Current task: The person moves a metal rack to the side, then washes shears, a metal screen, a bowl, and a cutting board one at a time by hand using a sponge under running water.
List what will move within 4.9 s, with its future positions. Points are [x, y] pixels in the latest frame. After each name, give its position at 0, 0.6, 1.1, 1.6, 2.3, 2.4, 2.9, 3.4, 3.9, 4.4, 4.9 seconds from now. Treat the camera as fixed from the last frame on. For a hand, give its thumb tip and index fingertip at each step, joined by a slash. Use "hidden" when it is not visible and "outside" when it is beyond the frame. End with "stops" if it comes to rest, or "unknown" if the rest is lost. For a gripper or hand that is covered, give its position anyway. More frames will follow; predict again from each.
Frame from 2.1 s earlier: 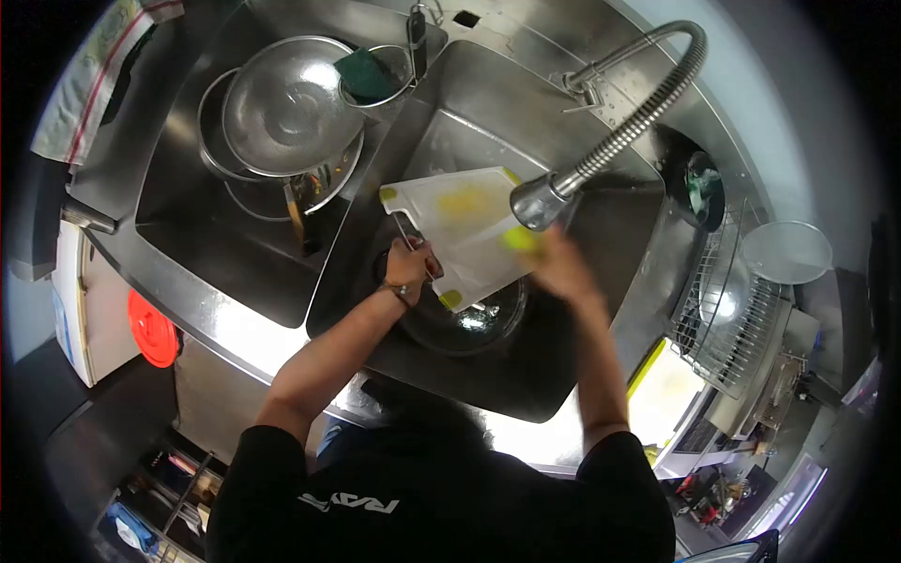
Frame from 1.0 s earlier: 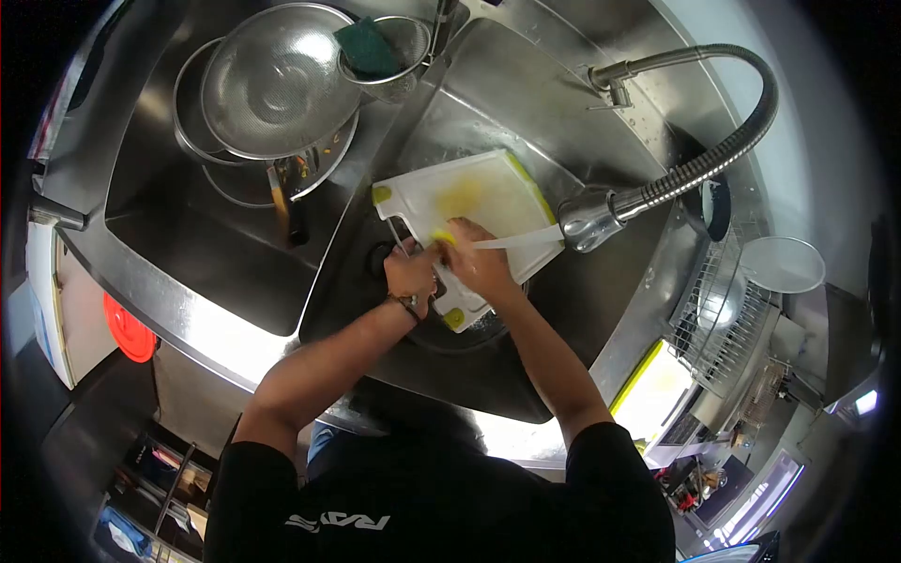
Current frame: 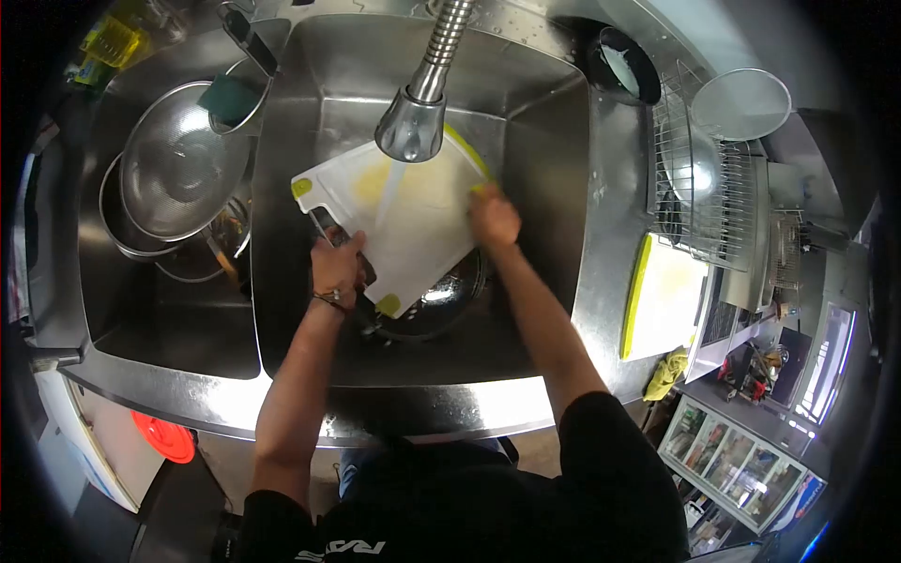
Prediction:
white cutting board with green trim and yellow stain: [398, 215] [414, 245] [411, 245] [417, 274] [421, 232] [417, 229] [434, 230] [416, 238] stops
yellow and green sponge: [479, 191] [439, 199] [471, 175] [478, 180] [401, 186] [421, 151] [338, 177] [374, 174] [464, 157] [456, 180] [425, 192]
left hand: [361, 229]/[352, 227] [360, 231]/[359, 232] [369, 231]/[368, 233] [373, 234]/[377, 238] [372, 235]/[361, 225] [369, 233]/[358, 224] [374, 236]/[358, 227] [374, 240]/[357, 228] stops
right hand: [475, 204]/[485, 200] [428, 195]/[438, 177] [459, 177]/[479, 160] [462, 181]/[484, 178] [407, 187]/[418, 166] [416, 152]/[429, 141] [342, 162]/[347, 146] [374, 179]/[372, 165] [462, 154]/[468, 152] [440, 173]/[450, 176] [407, 195]/[418, 193]

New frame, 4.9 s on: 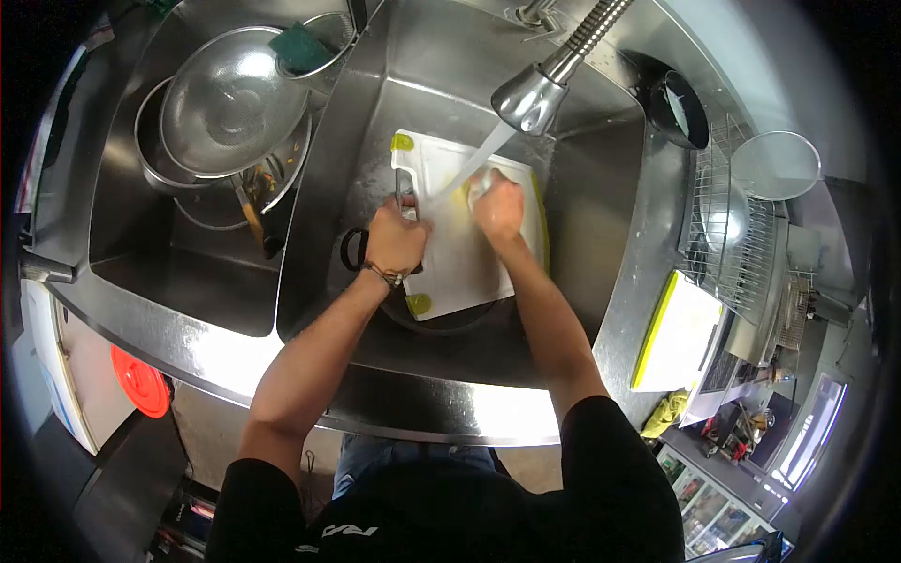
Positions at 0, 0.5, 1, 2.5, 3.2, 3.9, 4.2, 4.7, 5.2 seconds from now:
white cutting board with green trim and yellow stain: [465, 228] [462, 225] [463, 224] [481, 212] [533, 209] [472, 194] [461, 186] [455, 189] [467, 190]
yellow and green sponge: [480, 186] [473, 187] [474, 187] [476, 267] [570, 117] [670, 99] [686, 80] [462, 191] [496, 220]
left hand: [426, 223]/[412, 206] [428, 219]/[412, 206] [425, 219]/[408, 204] [413, 185]/[399, 184] [481, 257]/[482, 227] [417, 190]/[426, 181] [402, 178]/[415, 185] [416, 191]/[419, 183] [427, 198]/[429, 187]
right hand: [462, 185]/[472, 186] [457, 182]/[467, 183] [465, 174]/[474, 186] [479, 268]/[482, 242] [554, 161]/[560, 113] [660, 106]/[669, 99] [681, 88]/[685, 69] [456, 188]/[464, 174] [488, 215]/[495, 217]

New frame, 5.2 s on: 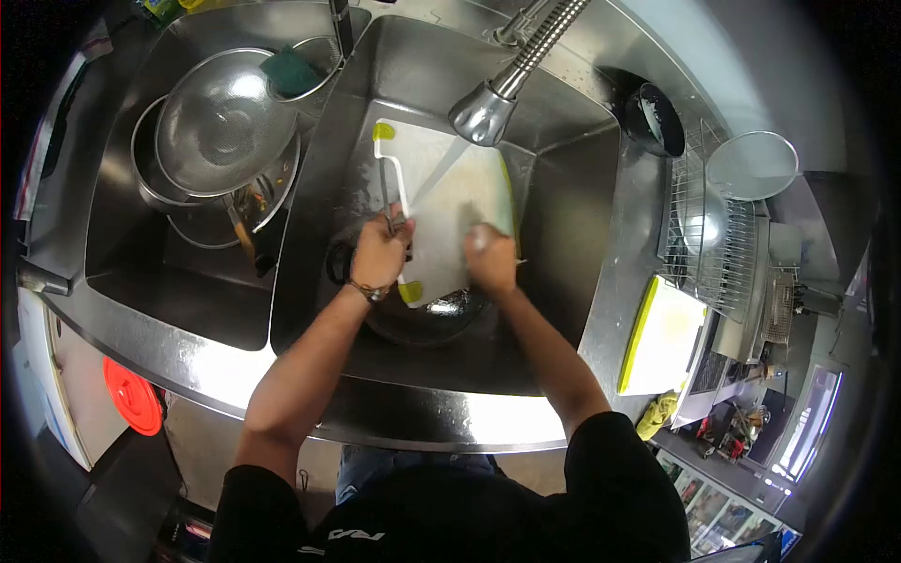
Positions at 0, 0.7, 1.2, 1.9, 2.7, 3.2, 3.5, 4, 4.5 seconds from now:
white cutting board with green trim and yellow stain: [448, 207] [445, 215] [437, 222] [451, 232] [448, 226] [444, 229] [442, 227] [437, 221] [430, 217]
yellow and green sponge: [477, 235] [456, 226] [458, 180] [409, 129] [507, 193] [490, 229] [503, 252] [468, 255] [420, 283]
left hand: [411, 216]/[412, 205] [404, 212]/[404, 207] [419, 232]/[404, 205] [424, 230]/[416, 211] [400, 201]/[413, 205] [389, 200]/[400, 203] [383, 197]/[401, 204] [373, 189]/[394, 201] [365, 192]/[384, 218]
right hand: [470, 230]/[476, 232] [450, 224]/[455, 228] [449, 174]/[458, 163] [396, 113]/[409, 120] [502, 182]/[510, 192] [478, 244]/[486, 235] [494, 259]/[501, 250] [467, 260]/[477, 245] [415, 277]/[419, 262]

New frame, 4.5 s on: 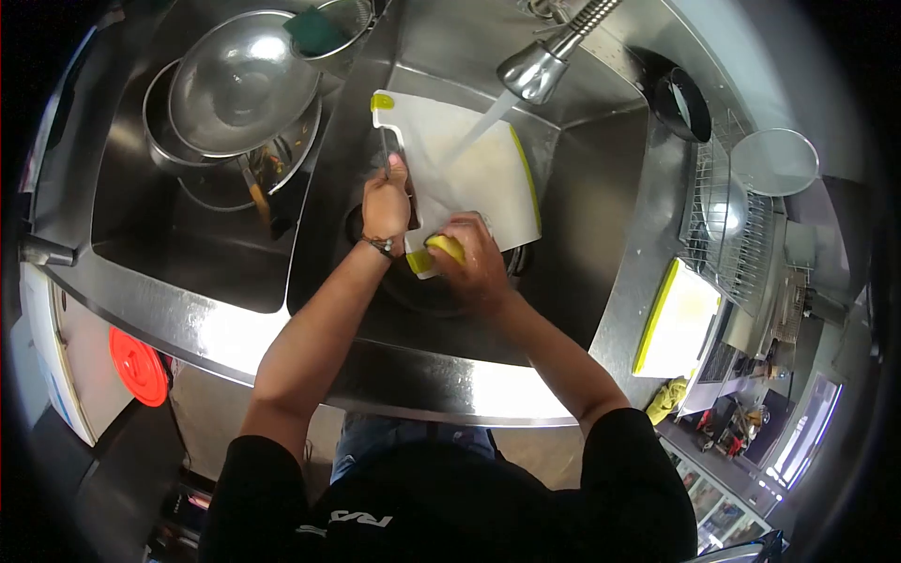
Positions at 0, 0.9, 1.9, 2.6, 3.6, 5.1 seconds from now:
white cutting board with green trim and yellow stain: [459, 180] [463, 181] [464, 184] [490, 180] [449, 206] [480, 216]
yellow and green sponge: [445, 248] [438, 244] [528, 211] [696, 101] [685, 105] [685, 105]
left hand: [393, 151]/[410, 178] [398, 153]/[417, 177] [401, 152]/[414, 175] [400, 143]/[417, 160] [297, 222]/[348, 206] [369, 265]/[387, 168]
right hand: [443, 239]/[447, 224] [428, 248]/[429, 239] [525, 204]/[530, 202] [725, 96]/[732, 98] [565, 145]/[556, 150] [454, 176]/[472, 122]

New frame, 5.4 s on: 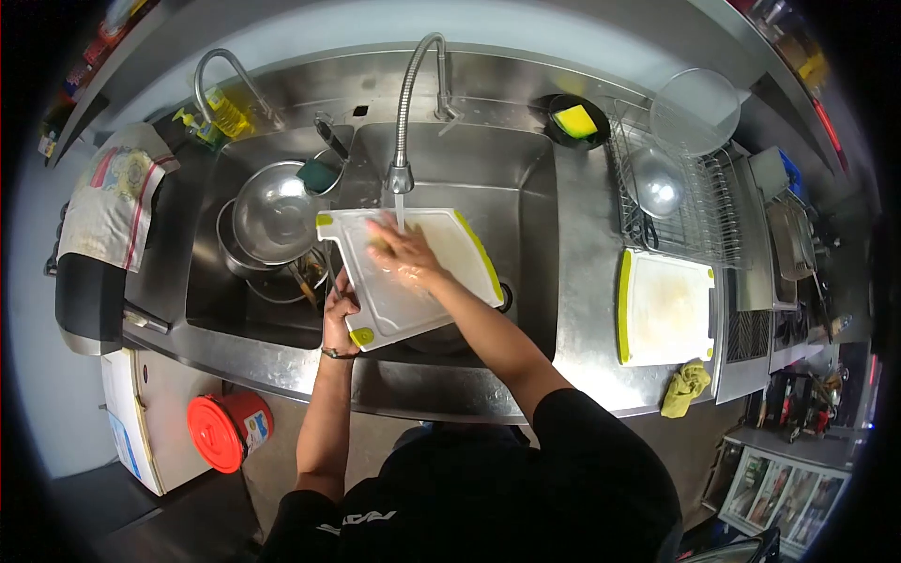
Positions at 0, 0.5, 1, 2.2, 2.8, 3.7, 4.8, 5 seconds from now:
white cutting board with green trim and yellow stain: [411, 273] [391, 297] [431, 329] [704, 126] [681, 114] stops
white cutting board with green trim: [666, 308] [666, 308] [666, 308] [666, 308] [666, 308] [666, 308] [664, 369] [602, 389]
left hand: [354, 305]/[357, 260] [331, 342]/[323, 301] [365, 380]/[317, 338] [663, 113]/[647, 107] [644, 101]/[628, 80] [504, 365]/[499, 357] [516, 420]/[515, 407] [496, 448]/[497, 427]
right hand: [372, 252]/[375, 217] [485, 274]/[488, 284] [529, 322]/[545, 321] [746, 155]/[751, 155] [722, 146]/[723, 148] [694, 338]/[712, 327] [712, 394]/[706, 404] [608, 437]/[584, 434]

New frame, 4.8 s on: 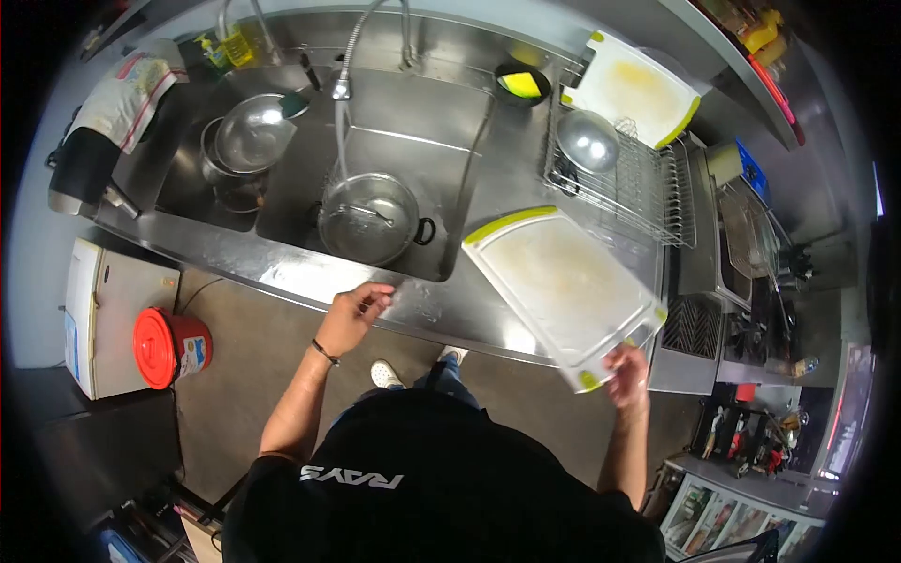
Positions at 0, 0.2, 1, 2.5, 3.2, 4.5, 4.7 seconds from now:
yellow and green sponge: [520, 86] [520, 86] [520, 86] [378, 171] [373, 155] [375, 145] [376, 144]
white cutting board with green trim: [563, 293] [477, 276] [350, 174] stops
left hand: [387, 297]/[389, 286] [364, 326]/[372, 311] [327, 160]/[330, 164] [318, 172]/[328, 176] [339, 171]/[329, 177] stops
right hand: [627, 342]/[619, 352] [477, 331]/[453, 326] [330, 161]/[324, 152] [381, 168]/[383, 157] [378, 158]/[382, 151] [376, 145]/[379, 143] [376, 145]/[380, 145]

